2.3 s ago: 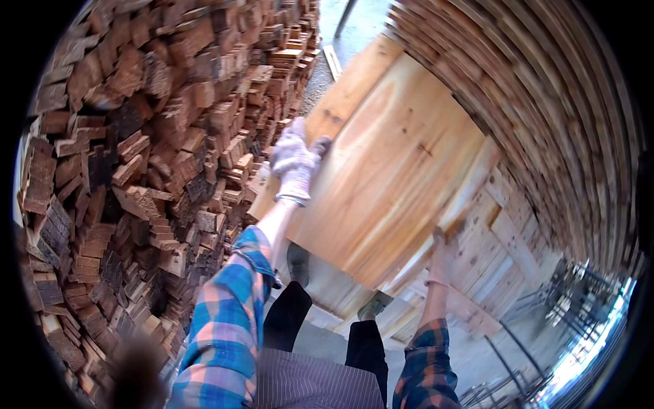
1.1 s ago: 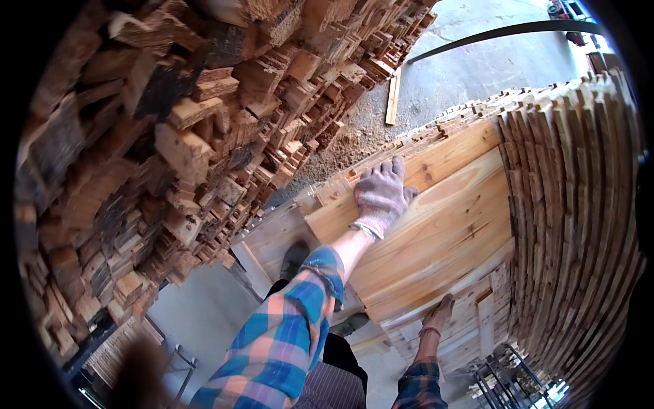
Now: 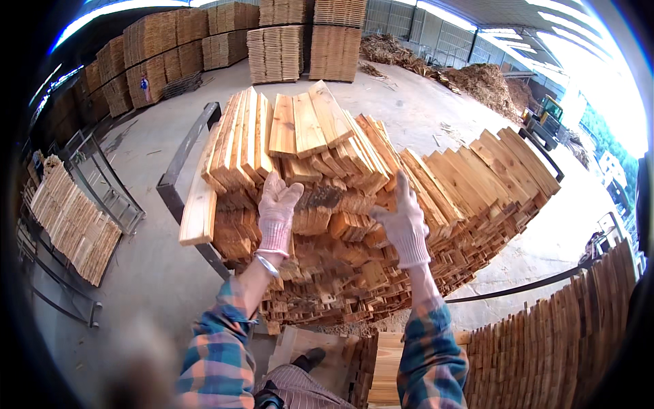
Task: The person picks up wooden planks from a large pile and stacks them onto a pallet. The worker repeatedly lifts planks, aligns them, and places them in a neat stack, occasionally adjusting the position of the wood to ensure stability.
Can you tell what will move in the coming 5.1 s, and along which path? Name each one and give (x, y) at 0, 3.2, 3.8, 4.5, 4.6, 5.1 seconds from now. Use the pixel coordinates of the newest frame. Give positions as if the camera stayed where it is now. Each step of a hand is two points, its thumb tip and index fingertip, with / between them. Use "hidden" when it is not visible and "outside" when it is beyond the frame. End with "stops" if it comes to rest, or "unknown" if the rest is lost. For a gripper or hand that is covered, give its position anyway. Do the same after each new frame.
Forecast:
bundle of wooden planks: (310, 128) (335, 241) outside outside outside hidden
wide yellowish plank with knots: hidden (368, 232) outside outside outside outside
left hand: (294, 187)/(274, 176) (286, 264)/(293, 259) outside outside outside outside
right hand: (368, 209)/(401, 169) (375, 284)/(364, 265) outside outside outside outside

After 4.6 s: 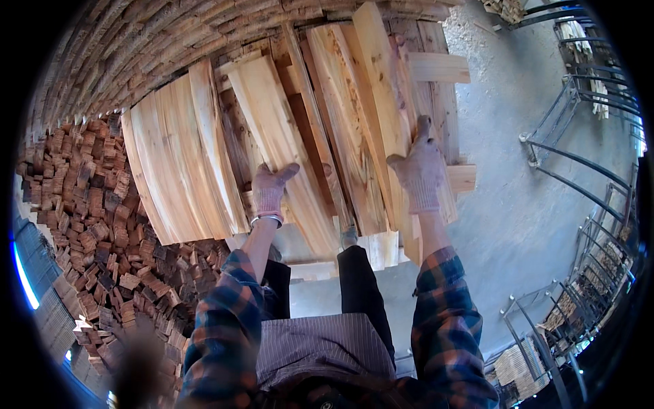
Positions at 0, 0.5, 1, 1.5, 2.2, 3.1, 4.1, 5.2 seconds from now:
reddish plank with a dark knot: (315, 128) (315, 128) (315, 128) (315, 128) (206, 166) (228, 163) (238, 163) (230, 167)
pale narrow wooden plank: hidden (374, 123) (374, 123) (374, 123) (374, 123) (374, 123) (312, 106) (282, 119)
wide yellowish plank with knots: (388, 123) (463, 131) (468, 128) (444, 119) (405, 127) (421, 133) (401, 115) (401, 115)
left hand: (294, 164)/(277, 171) (250, 163)/(243, 161) (242, 154)/(226, 144) (319, 147)/(289, 126) (203, 185)/(201, 174) (224, 187)/(221, 174) (231, 186)/(232, 173) (223, 192)/(224, 177)
right hand: (392, 158)/(427, 122) (465, 146)/(470, 123) (472, 141)/(472, 129) (452, 143)/(453, 117) (413, 149)/(415, 144) (404, 146)/(441, 116) (301, 148)/(324, 115) (458, 132)/(469, 120)

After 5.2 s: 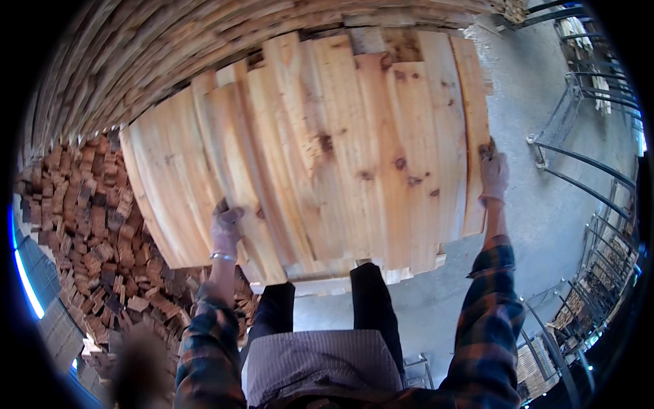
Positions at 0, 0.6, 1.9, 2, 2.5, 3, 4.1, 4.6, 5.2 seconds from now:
reddish plank with a dark knot: (245, 184) (246, 170) (240, 293) (250, 294) (278, 253) (269, 236) (234, 219) (235, 229) (221, 217)
pale narrow wooden plank: (301, 133) (351, 177) (394, 249) (399, 259) (423, 225) (275, 199) (136, 163) (134, 169) (134, 169)
left hand: (239, 212)/(239, 196) (250, 195)/(219, 171) (224, 295)/(227, 289) (233, 291)/(235, 286) (251, 249)/(254, 244) (256, 248)/(248, 243) (211, 234)/(201, 220) (203, 237)/(202, 232) (202, 313)/(173, 295)
right hand: (484, 147)/(495, 135) (340, 195)/(367, 144) (410, 247)/(418, 240) (427, 254)/(426, 245) (412, 241)/(425, 208) (325, 251)/(323, 186) (201, 165)/(176, 142) (269, 248)/(241, 224) (250, 248)/(228, 217)

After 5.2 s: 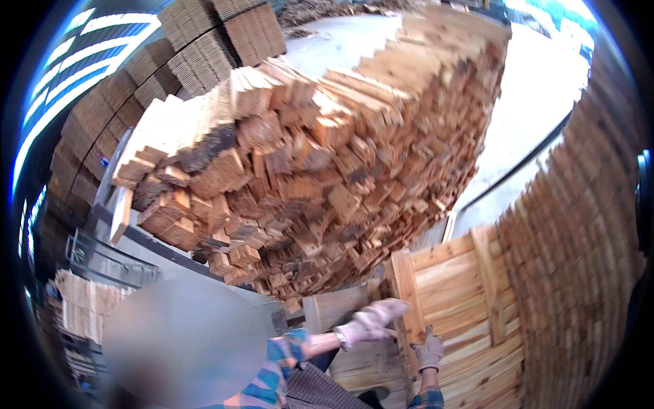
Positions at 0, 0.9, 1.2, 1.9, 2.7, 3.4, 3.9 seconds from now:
small bundle of wooden planks: (286, 87) (238, 87) (238, 78) (274, 139) (460, 326) (461, 324) (468, 330)
pale straight-grained plank: hidden hidden hidden hidden (476, 336) (499, 377) (506, 381)
left hand: (394, 333)/(408, 305) (253, 128)/(241, 107) (277, 105)/(250, 95) (258, 175)/(282, 176) (440, 337)/(446, 306) (439, 330)/(441, 316) (446, 334)/(448, 323)
right hand: (411, 346)/(431, 327) (277, 100)/(290, 97) (248, 81)/(275, 76) (299, 241)/(331, 178) (453, 339)/(461, 352) (490, 404)/(506, 390) (466, 342)/(483, 348)

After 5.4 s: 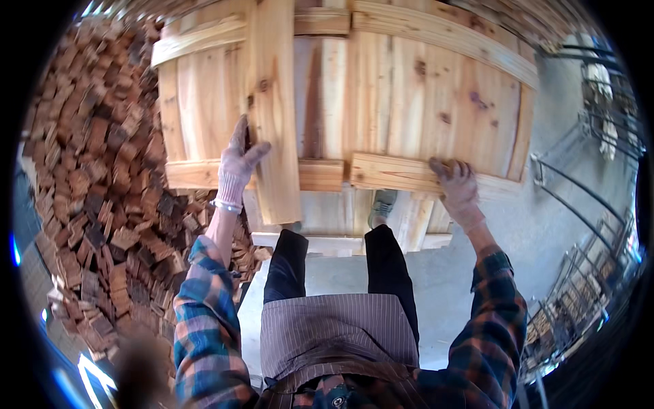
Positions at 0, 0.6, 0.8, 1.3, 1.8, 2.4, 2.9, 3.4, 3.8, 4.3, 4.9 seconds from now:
reddish plank with a dark knot: (251, 175) (257, 173) (258, 163) (238, 168) stops
light wooden plank: (437, 177) (442, 170) (445, 167) (450, 170) stops
golden plank with a round knot: (274, 107) (274, 105) (274, 105) (282, 89) (231, 109) (188, 107) stops
pale plank with a dark knot: hidden hidden hidden (270, 88) (187, 116) (175, 102) (175, 114) (168, 109) stops
left hand: (261, 142)/(245, 122) (248, 188)/(240, 147) (257, 184)/(244, 139) (277, 110)/(275, 101) (181, 124)/(180, 118) (168, 117)/(169, 117) (176, 108)/(171, 115) (184, 362)/(180, 347) outside outside outside
right hand: (438, 189)/(428, 158) (447, 185)/(439, 150) (452, 183)/(445, 150) (302, 109)/(310, 90) (253, 123)/(262, 112) (207, 128)/(221, 101) (207, 125)/(218, 110) (204, 257)/(178, 232) (141, 387)/(117, 380) (133, 401)/(116, 387) (131, 396)/(115, 383)

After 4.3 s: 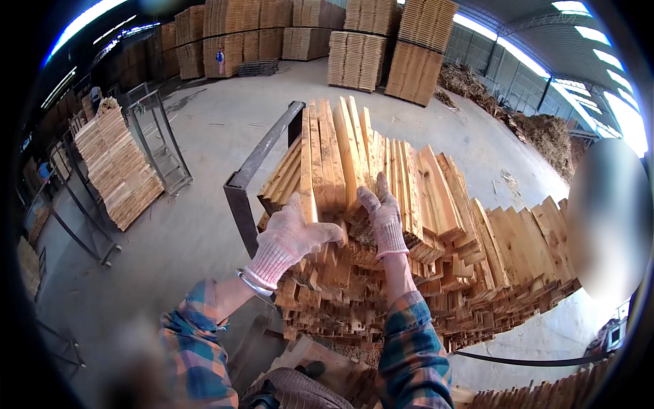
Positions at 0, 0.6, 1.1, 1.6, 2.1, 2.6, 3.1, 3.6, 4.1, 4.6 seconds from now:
thick bundle of rough-edged planks: (332, 164) (342, 167) (330, 247) (369, 349) outside outside outside outside outside outside
left hand: (340, 235)/(301, 200) (345, 168)/(311, 163) (300, 260)/(299, 241) (325, 383)/(329, 358) outside outside (414, 404)/(435, 392) (401, 403)/(426, 390) stops
right hand: (361, 192)/(384, 173) (361, 183)/(384, 170) (358, 295)/(354, 278) (370, 401)/(362, 383) outside outside outside outside outside outside

